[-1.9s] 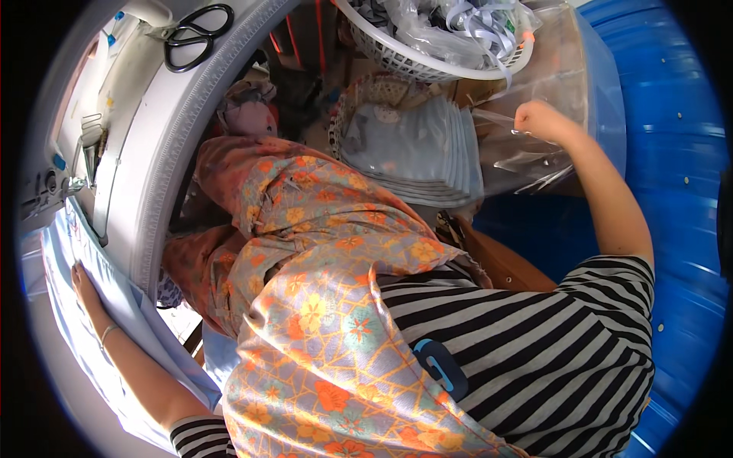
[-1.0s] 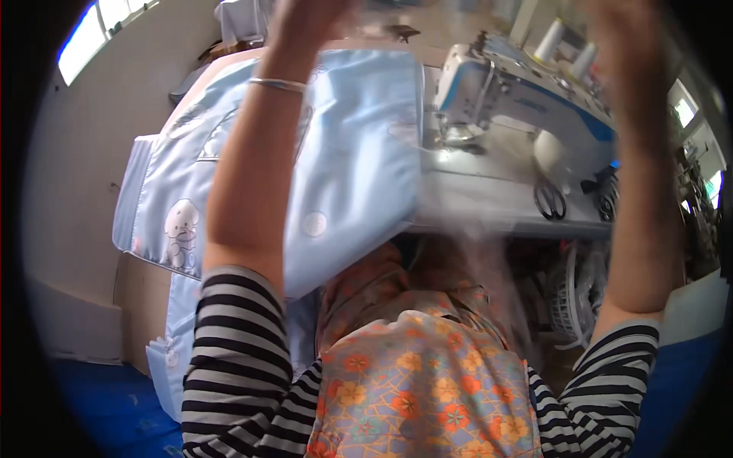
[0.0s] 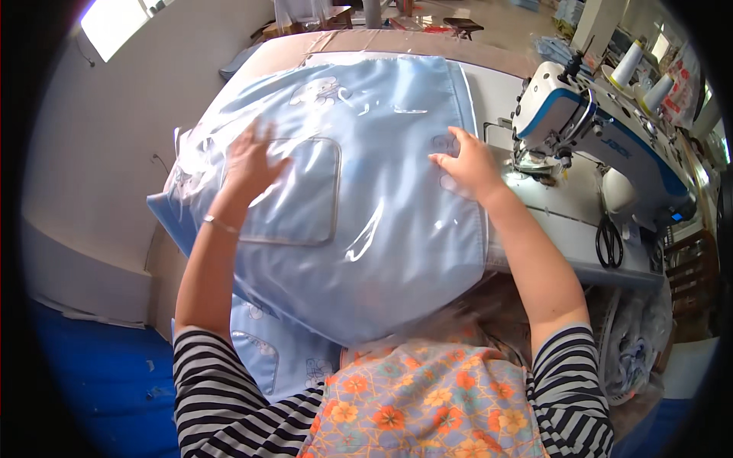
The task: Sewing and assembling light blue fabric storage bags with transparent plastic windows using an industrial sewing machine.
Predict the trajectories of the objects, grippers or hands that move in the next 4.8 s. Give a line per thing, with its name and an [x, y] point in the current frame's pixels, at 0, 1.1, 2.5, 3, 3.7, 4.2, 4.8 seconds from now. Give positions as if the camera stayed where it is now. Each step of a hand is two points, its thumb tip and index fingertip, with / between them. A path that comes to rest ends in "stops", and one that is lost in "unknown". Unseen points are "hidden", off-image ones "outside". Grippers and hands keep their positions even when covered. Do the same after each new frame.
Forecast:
light blue printed fabric panel: [338, 200] [339, 163] [363, 204] [379, 212] [408, 217] [415, 216] [424, 234]
clear plastic sheet: [355, 206] [391, 191] [392, 270] [401, 277] [431, 289] [439, 289] [426, 301]
left hand: [285, 160]/[270, 123] [418, 94]/[410, 95] [479, 144]/[478, 138] [487, 170]/[491, 151] [504, 170]/[506, 157] [496, 161]/[500, 153] [494, 204]/[502, 184]
right hand: [435, 156]/[448, 131] [460, 155]/[460, 129] [475, 236]/[471, 220] [494, 244]/[485, 229] [523, 249]/[516, 236] [509, 286]/[509, 268] [508, 278]/[507, 265]

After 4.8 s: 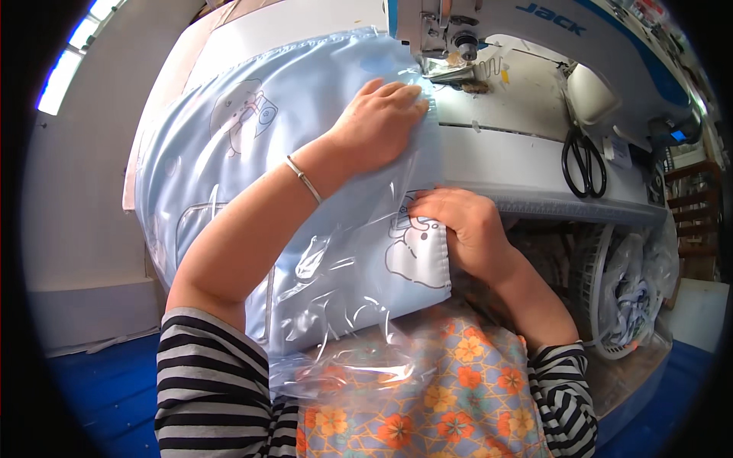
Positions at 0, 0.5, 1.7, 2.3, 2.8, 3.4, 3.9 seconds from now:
light blue printed fabric panel: [298, 195] [296, 158] [281, 131] stops
clear plastic sheet: [326, 263] [327, 249] [318, 221] [334, 221] stops
left hand: [409, 133]/[418, 107] [434, 148]/[429, 108] [402, 127]/[412, 103] [375, 184]/[392, 161] [381, 167]/[393, 157] [411, 114]/[417, 115] [408, 141]/[416, 138]
right hand: [424, 227]/[419, 212] [432, 227]/[419, 209] [419, 237]/[407, 218] [615, 254]/[614, 250] [615, 241]/[617, 241] [364, 164]/[356, 159] [409, 144]/[411, 106]

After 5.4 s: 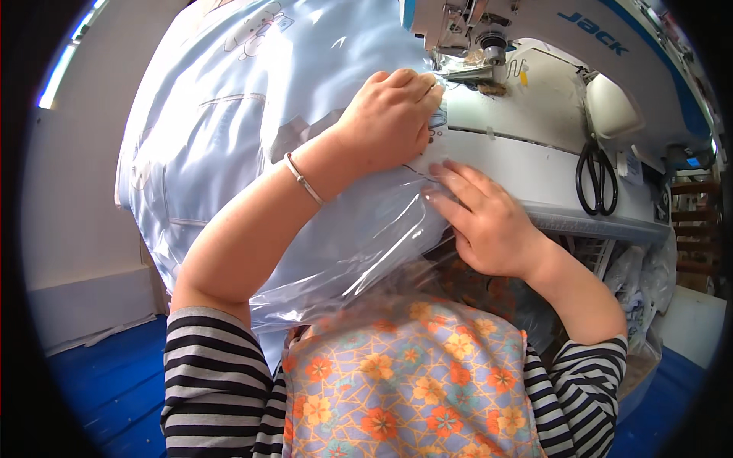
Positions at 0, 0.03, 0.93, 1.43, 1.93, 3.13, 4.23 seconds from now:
light blue printed fabric panel: [275, 137] [275, 139] [301, 150] [280, 131] [295, 137] [283, 125] [278, 150]
clear plastic sheet: [338, 223] [338, 225] [335, 192] [284, 159] [312, 151] [324, 174] [319, 166]
short grey ribbon strip: [307, 124] [307, 124] [337, 58] [360, 30] [369, 22] hidden hidden
left hand: [422, 118]/[438, 93] [422, 118]/[438, 92] [320, 108]/[317, 76] [320, 45]/[334, 20] [330, 33]/[343, 12] [420, 160]/[425, 147] [415, 214]/[428, 184]
right hand: [454, 221]/[435, 191] [454, 219]/[435, 192] [451, 120]/[437, 106] [368, 157]/[345, 128] [378, 277]/[375, 265] [408, 240]/[397, 228] [402, 252]/[390, 240]

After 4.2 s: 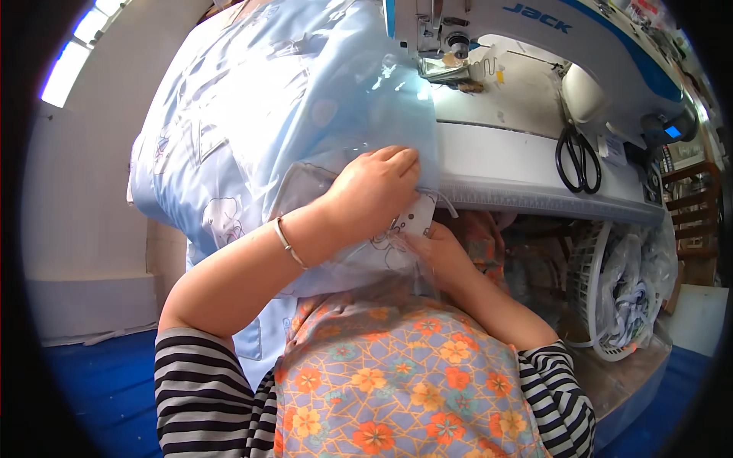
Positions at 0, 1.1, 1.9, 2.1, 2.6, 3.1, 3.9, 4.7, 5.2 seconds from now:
light blue printed fabric panel: [286, 137] [260, 119] [277, 137] [274, 145] [288, 147] [288, 136] [310, 164] [316, 160] [303, 132]
clear plastic sheet: [321, 149] [314, 133] [319, 151] [316, 148] [328, 133] [325, 108] [331, 100] [341, 92] [337, 93]
left hand: [407, 197]/[417, 169] [303, 271]/[306, 263] [399, 185]/[395, 181] [408, 186]/[410, 177] [420, 169]/[426, 133] [415, 136]/[421, 106] [410, 122]/[424, 91] [408, 111]/[425, 93] [430, 156]/[424, 118]
right hand: [396, 233]/[385, 225] [414, 222]/[400, 230] [389, 226]/[382, 210] [384, 230]/[372, 215] [397, 255]/[379, 241] [401, 218]/[386, 211] [418, 222]/[402, 214] [422, 208]/[404, 202] [435, 193]/[414, 187]

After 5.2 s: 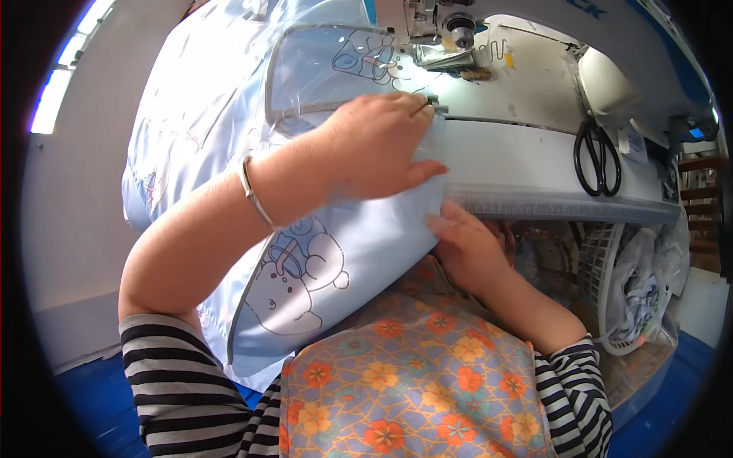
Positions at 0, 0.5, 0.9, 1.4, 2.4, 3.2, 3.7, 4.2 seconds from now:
light blue printed fabric panel: [281, 149] [275, 170] [266, 176] [258, 182] [258, 184] [259, 181] stops
black-handled scissors: [594, 147] [594, 147] [594, 139] [472, 173] [452, 157] [453, 149] [578, 134] [590, 135]
left hand: [430, 161]/[422, 114] [415, 151]/[424, 112] [411, 127]/[414, 118] [404, 116]/[403, 106] [405, 110]/[401, 105] unknown
right hand: [438, 208]/[414, 199] [431, 198]/[416, 195] [604, 161]/[612, 139] [457, 144]/[462, 174] [417, 128]/[433, 150] [420, 139]/[425, 149] [570, 152]/[579, 124] [417, 214]/[410, 209]

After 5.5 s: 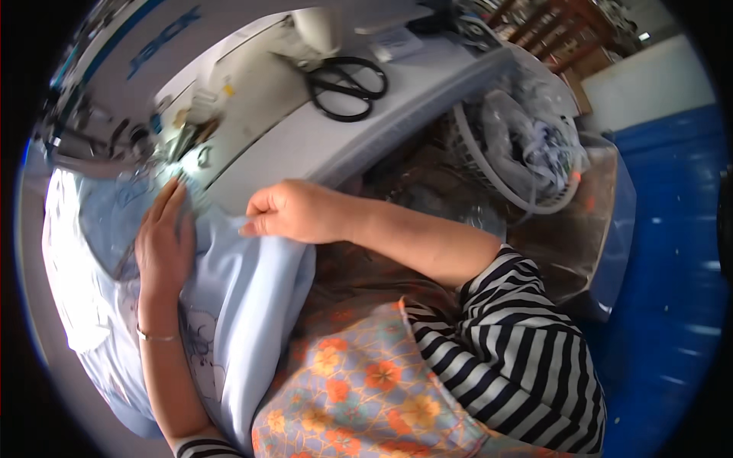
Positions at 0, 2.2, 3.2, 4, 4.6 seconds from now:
light blue printed fabric panel: [189, 298] [150, 361] [154, 318] stops
clear plastic sheet: [126, 235] [130, 218] [159, 228] [175, 257] [177, 253]
left hand: [181, 214]/[180, 183] [240, 313]/[240, 297] [176, 182]/[181, 181] [174, 184]/[172, 185] [168, 183]/[172, 181]
right hand: [250, 229]/[259, 227] [178, 155]/[172, 155] [234, 223]/[199, 216] [235, 234]/[207, 231] [204, 206]/[195, 202]

